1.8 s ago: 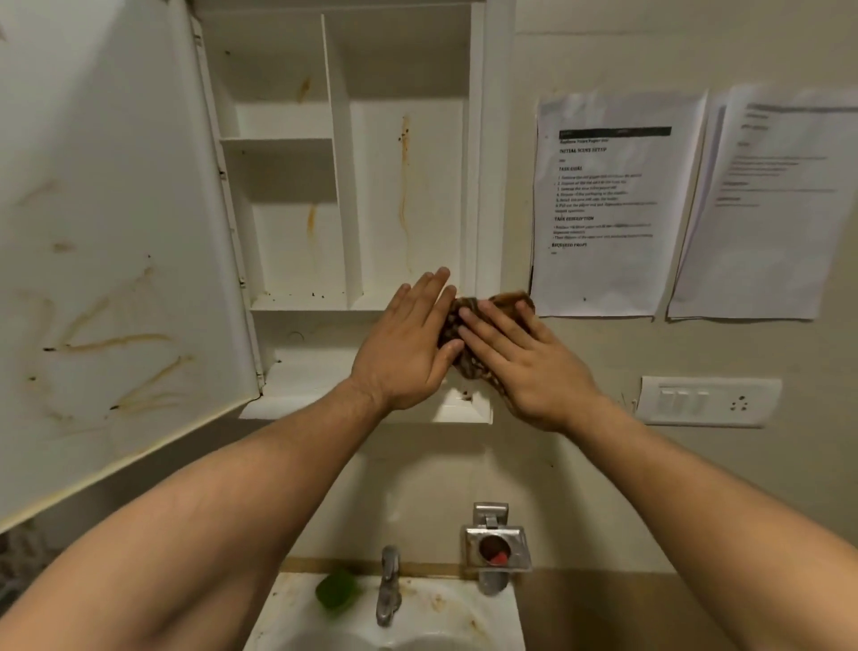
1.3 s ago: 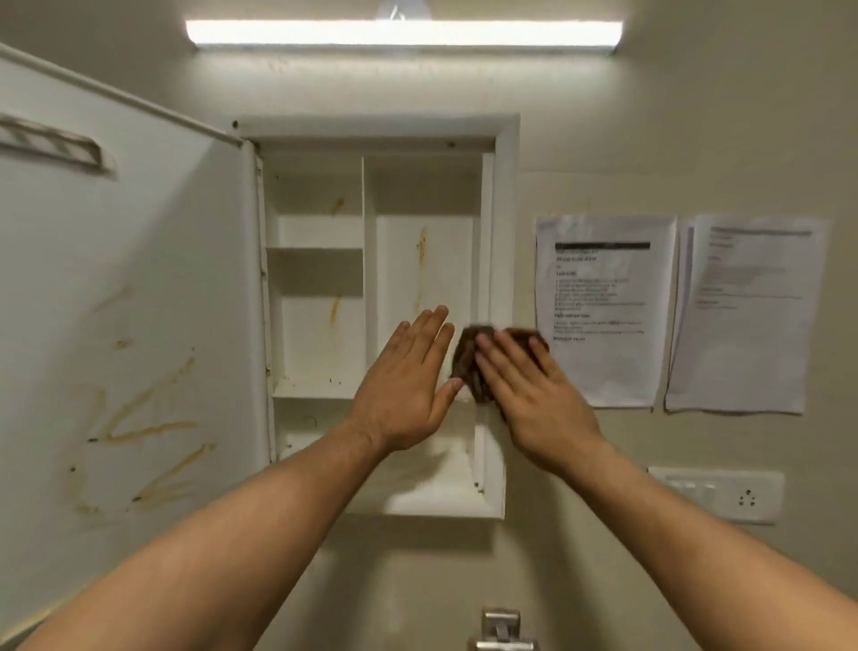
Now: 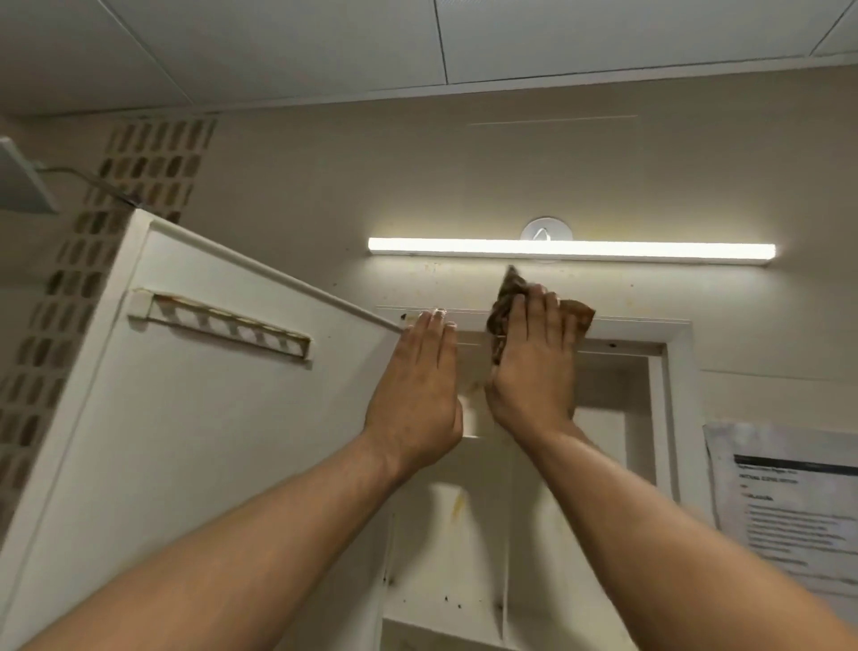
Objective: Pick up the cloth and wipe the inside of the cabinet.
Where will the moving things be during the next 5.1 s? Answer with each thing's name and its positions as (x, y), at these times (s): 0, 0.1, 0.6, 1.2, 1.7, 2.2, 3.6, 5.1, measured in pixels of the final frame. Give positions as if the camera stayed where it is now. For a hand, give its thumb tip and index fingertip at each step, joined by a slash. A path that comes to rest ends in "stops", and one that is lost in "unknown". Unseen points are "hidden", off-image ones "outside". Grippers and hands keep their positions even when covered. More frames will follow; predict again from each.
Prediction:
brown patterned cloth: (534, 314) (483, 310) (535, 317) (492, 319) (662, 362) (648, 634) (542, 419) (544, 411)
left hand: (444, 386)/(446, 316) (444, 384)/(443, 313) (421, 404)/(437, 327) (458, 390)/(466, 321) (547, 419)/(549, 350) (553, 507)/(566, 427) (531, 514)/(510, 401) (529, 546)/(509, 404)
right hand: (512, 348)/(528, 290) (448, 341)/(459, 290) (540, 337)/(536, 312) (499, 367)/(479, 311) (637, 413)/(664, 355) outside/(640, 628) (516, 466)/(522, 412) (561, 455)/(551, 402)

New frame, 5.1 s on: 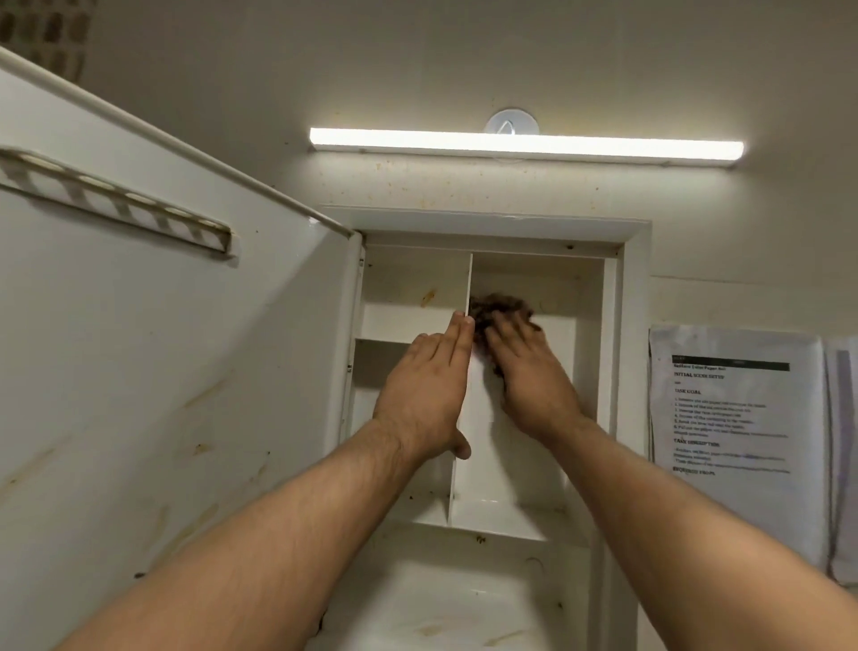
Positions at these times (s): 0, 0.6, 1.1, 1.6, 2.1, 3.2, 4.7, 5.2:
brown patterned cloth: (499, 319) (488, 351) (512, 371) (477, 478) (518, 422) (493, 501) (480, 437) (371, 357)
left hand: (478, 443)/(462, 309) (478, 452)/(462, 312) (475, 454)/(463, 318) (458, 521)/(458, 383) (463, 530)/(455, 395) (480, 538)/(456, 438) (415, 510)/(400, 438) (373, 437)/(363, 374)
right hand: (514, 362)/(507, 310) (493, 391)/(486, 338) (503, 399)/(512, 361) (475, 488)/(475, 453) (534, 445)/(528, 420) (492, 492)/(499, 492) (487, 465)/(470, 415) (379, 381)/(378, 356)

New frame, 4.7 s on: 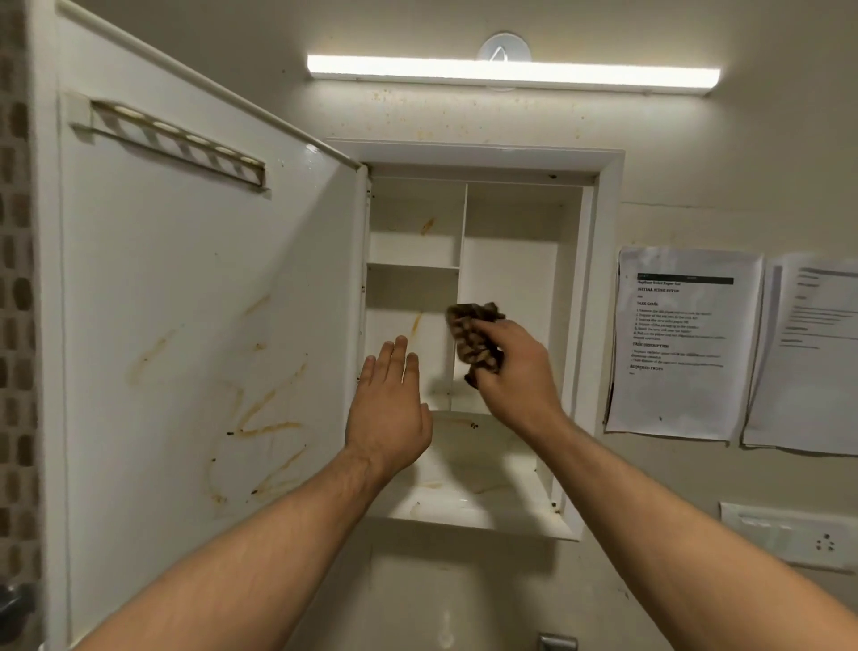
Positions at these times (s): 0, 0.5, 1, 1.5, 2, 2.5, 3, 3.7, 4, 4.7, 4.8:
brown patterned cloth: (475, 338) (382, 278) (398, 224) (399, 236) (394, 231) (409, 244) (386, 224) (425, 248) (403, 242) (417, 292) (409, 304)
left hand: (423, 398)/(409, 345) (387, 343)/(376, 293) (411, 297)/(400, 230) (407, 301)/(396, 234) (401, 307)/(393, 234) (398, 314)/(391, 239) (400, 320)/(393, 245) (403, 316)/(393, 242) (397, 325)/(391, 241) (406, 363)/(379, 295) (414, 386)/(377, 313)
right hand: (480, 359)/(467, 321) (390, 298)/(388, 277) (414, 221)/(410, 227) (411, 221)/(407, 226) (401, 247)/(403, 250) (420, 228)/(423, 231) (400, 226)/(390, 227) (431, 247)/(431, 240) (409, 250)/(411, 257) (428, 321)/(421, 302) (418, 339)/(407, 315)

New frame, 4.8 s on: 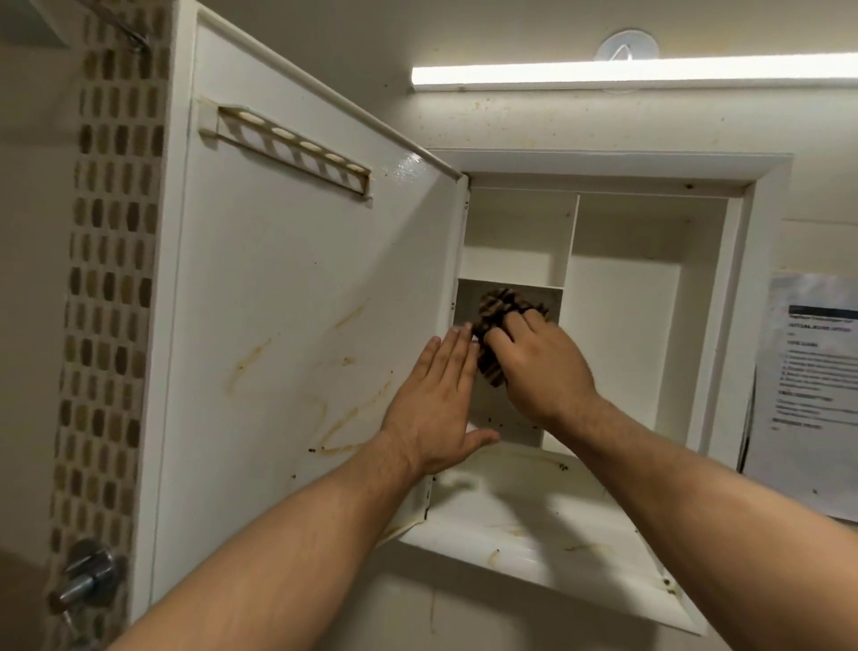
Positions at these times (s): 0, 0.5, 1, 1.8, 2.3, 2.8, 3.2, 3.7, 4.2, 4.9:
brown patterned cloth: (501, 325) (491, 305) (486, 306) (491, 333) (494, 394) (496, 395) (480, 353) (467, 351) (466, 409) (466, 366)
left hand: (504, 417)/(467, 332) (477, 416)/(444, 339) (478, 416)/(448, 341) (472, 409)/(445, 338) (478, 416)/(447, 341) (476, 414)/(446, 340) (460, 412)/(448, 341) (444, 413)/(449, 342) (442, 424)/(449, 344) (445, 451)/(447, 347)
right hand: (509, 364)/(498, 337) (478, 327)/(475, 313) (471, 358)/(466, 312) (461, 395)/(467, 348) (483, 402)/(497, 384) (496, 395)/(506, 382) (485, 366)/(484, 354) (476, 335)/(473, 333) (482, 413)/(463, 408) (467, 366)/(464, 366)

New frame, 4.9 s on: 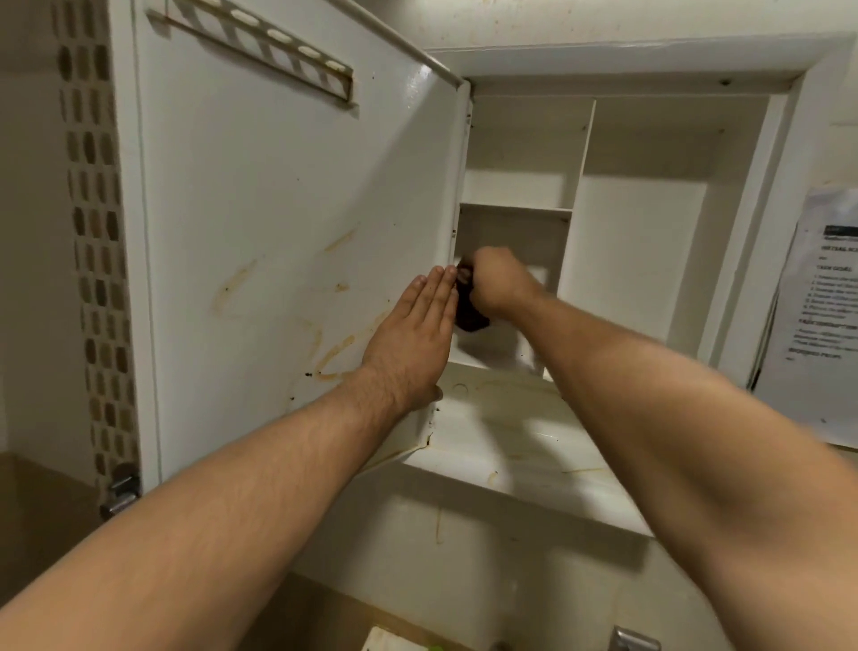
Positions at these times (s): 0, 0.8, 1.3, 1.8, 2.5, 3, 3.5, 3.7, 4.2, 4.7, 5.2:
brown patterned cloth: (468, 298) (510, 357) (500, 386) (574, 450) (486, 330) (565, 440) (544, 388) (506, 358) (486, 347) (494, 377) (586, 441)
left hand: (446, 381)/(447, 277) (453, 383)/(447, 280) (447, 372)/(446, 283) (472, 415)/(480, 359) (447, 401)/(450, 342) (439, 415)/(451, 367) (505, 399)/(511, 399) (484, 374)/(485, 380) (467, 382)/(463, 350) (447, 400)/(458, 367) (491, 466)/(471, 402)
right hand: (469, 298)/(465, 297) (501, 344)/(510, 334) (466, 376)/(492, 384) (586, 452)/(568, 451) (502, 356)/(499, 356) (583, 442)/(571, 445) (553, 379)/(563, 368) (503, 370)/(488, 357) (488, 340)/(498, 335) (526, 378)/(501, 366) (599, 444)/(602, 452)

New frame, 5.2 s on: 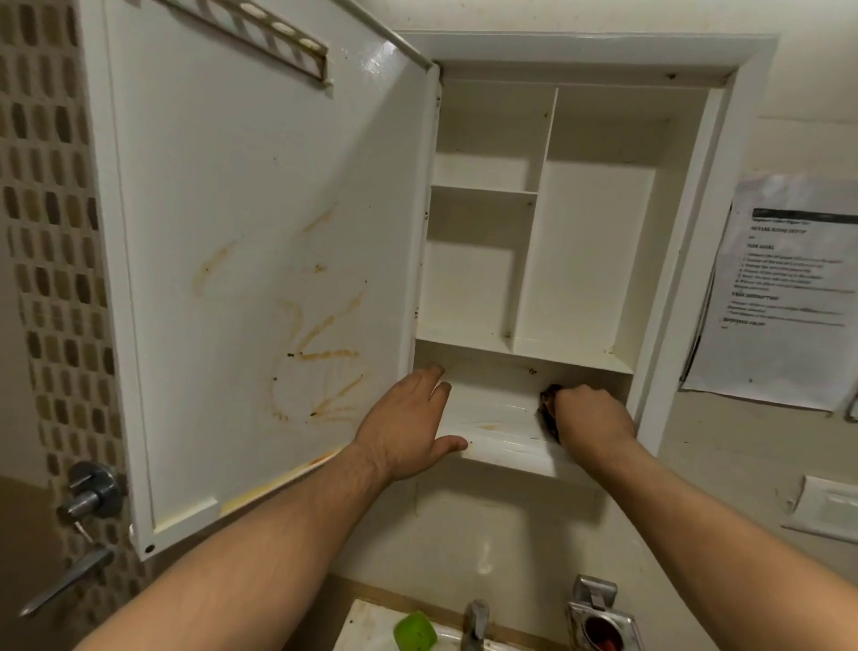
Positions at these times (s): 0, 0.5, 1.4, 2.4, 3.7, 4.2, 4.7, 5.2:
brown patterned cloth: (552, 409) (502, 367) (460, 367) hidden (545, 417) (553, 437) (570, 455) (596, 487)
left hand: (467, 437)/(446, 379) (457, 449)/(438, 395) (440, 442)/(424, 414) (444, 405)/(428, 378) (469, 439)/(455, 406) (454, 444)/(444, 414) (463, 446)/(457, 408) (471, 436)/(465, 401)
right hand: (563, 412)/(566, 419) (506, 369)/(516, 367) (469, 368)/(473, 374) (410, 423)/(408, 400) (556, 419)/(549, 409) (592, 458)/(576, 448) (609, 494)/(607, 440) (621, 489)/(621, 444)

